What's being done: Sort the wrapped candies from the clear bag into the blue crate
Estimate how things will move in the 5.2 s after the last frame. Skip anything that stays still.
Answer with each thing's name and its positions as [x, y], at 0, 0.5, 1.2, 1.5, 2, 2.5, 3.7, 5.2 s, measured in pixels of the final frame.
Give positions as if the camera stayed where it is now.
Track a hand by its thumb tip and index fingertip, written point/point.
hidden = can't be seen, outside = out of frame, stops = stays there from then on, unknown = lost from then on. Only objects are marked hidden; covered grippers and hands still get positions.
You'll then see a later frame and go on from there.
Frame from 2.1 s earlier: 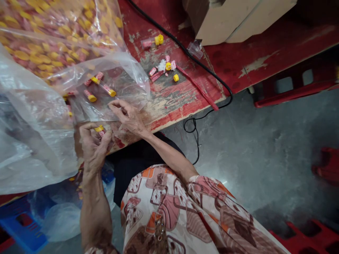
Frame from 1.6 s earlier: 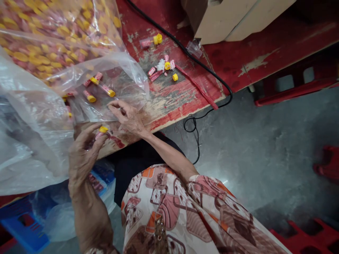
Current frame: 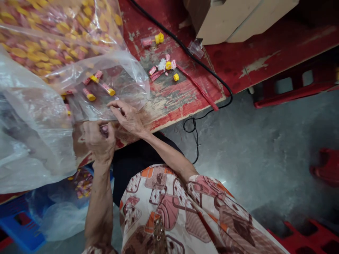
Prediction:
handful of pink and yellow wrapped candies: [104, 131] [107, 128] [102, 129] [98, 129] [98, 132] [110, 129] [112, 129] [116, 124]
left hand: [108, 124]/[105, 126] [110, 124]/[108, 124] [109, 121]/[104, 119] [102, 120]/[95, 122] [94, 121]/[94, 126] [115, 122]/[113, 124] [118, 122]/[114, 117] [120, 120]/[118, 118]
right hand: [110, 108]/[105, 107] [110, 107]/[105, 107] [110, 107]/[105, 107] [110, 107]/[105, 107] [111, 108]/[105, 107] [110, 108]/[105, 107] [110, 107]/[106, 107] [117, 99]/[115, 109]

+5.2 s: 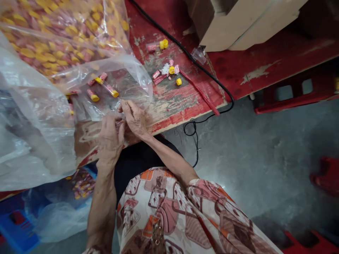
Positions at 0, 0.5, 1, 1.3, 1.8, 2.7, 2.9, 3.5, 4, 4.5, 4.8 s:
handful of pink and yellow wrapped candies: [118, 125] [120, 124] [115, 126] [117, 125] [114, 125] [113, 127] [114, 127] [112, 130] [108, 131] [109, 129] [111, 129]
left hand: [123, 121]/[121, 119] [123, 123]/[123, 120] [123, 122]/[118, 120] [123, 121]/[120, 120] [120, 121]/[119, 119] [121, 121]/[116, 117] [120, 122]/[117, 120] [115, 122]/[111, 116] [106, 122]/[102, 118] [108, 123]/[107, 120] [115, 122]/[112, 121]
right hand: [120, 101]/[118, 110] [120, 102]/[119, 105] [120, 103]/[118, 104] [119, 103]/[118, 105] [118, 102]/[118, 104] [120, 103]/[117, 101] [120, 104]/[117, 101] [119, 104]/[116, 102] [123, 108]/[116, 106] [124, 107]/[115, 104] [123, 105]/[117, 99]

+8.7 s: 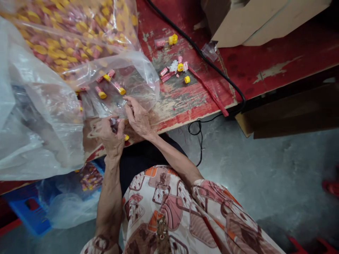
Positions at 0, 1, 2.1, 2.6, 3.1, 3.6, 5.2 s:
left hand: [121, 117]/[117, 117] [123, 122]/[117, 121] [125, 119]/[120, 116] [124, 119]/[119, 117] [125, 120]/[120, 116] [124, 117]/[120, 116] [123, 124]/[123, 116]

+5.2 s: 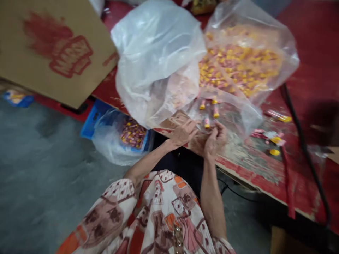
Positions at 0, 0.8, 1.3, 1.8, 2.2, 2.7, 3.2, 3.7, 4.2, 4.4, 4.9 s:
translucent plastic liner bag: [122, 139] [122, 139] [119, 139] [119, 141] [118, 143] [115, 145] [111, 137] stops
large white plastic bag: [158, 62] [158, 62] [158, 62] [158, 62] [158, 62] [158, 62] [158, 62] [151, 62] [146, 72] [147, 73] [142, 65]
left hand: [194, 130]/[199, 126] [135, 137]/[135, 134] [109, 118]/[105, 118] unknown

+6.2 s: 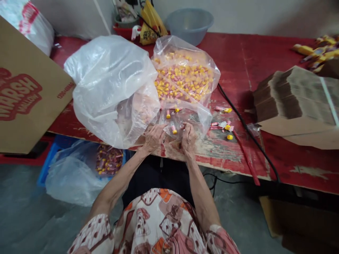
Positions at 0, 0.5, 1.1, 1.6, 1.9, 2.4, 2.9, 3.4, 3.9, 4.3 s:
left hand: [163, 130]/[165, 125] [160, 128]/[161, 122] [163, 128]/[165, 124] [162, 128]/[164, 123] [162, 129]/[164, 127] [163, 130]/[167, 130] [165, 125]/[169, 122] [171, 121]/[169, 121] [178, 121]/[181, 119] [180, 124]/[183, 121]

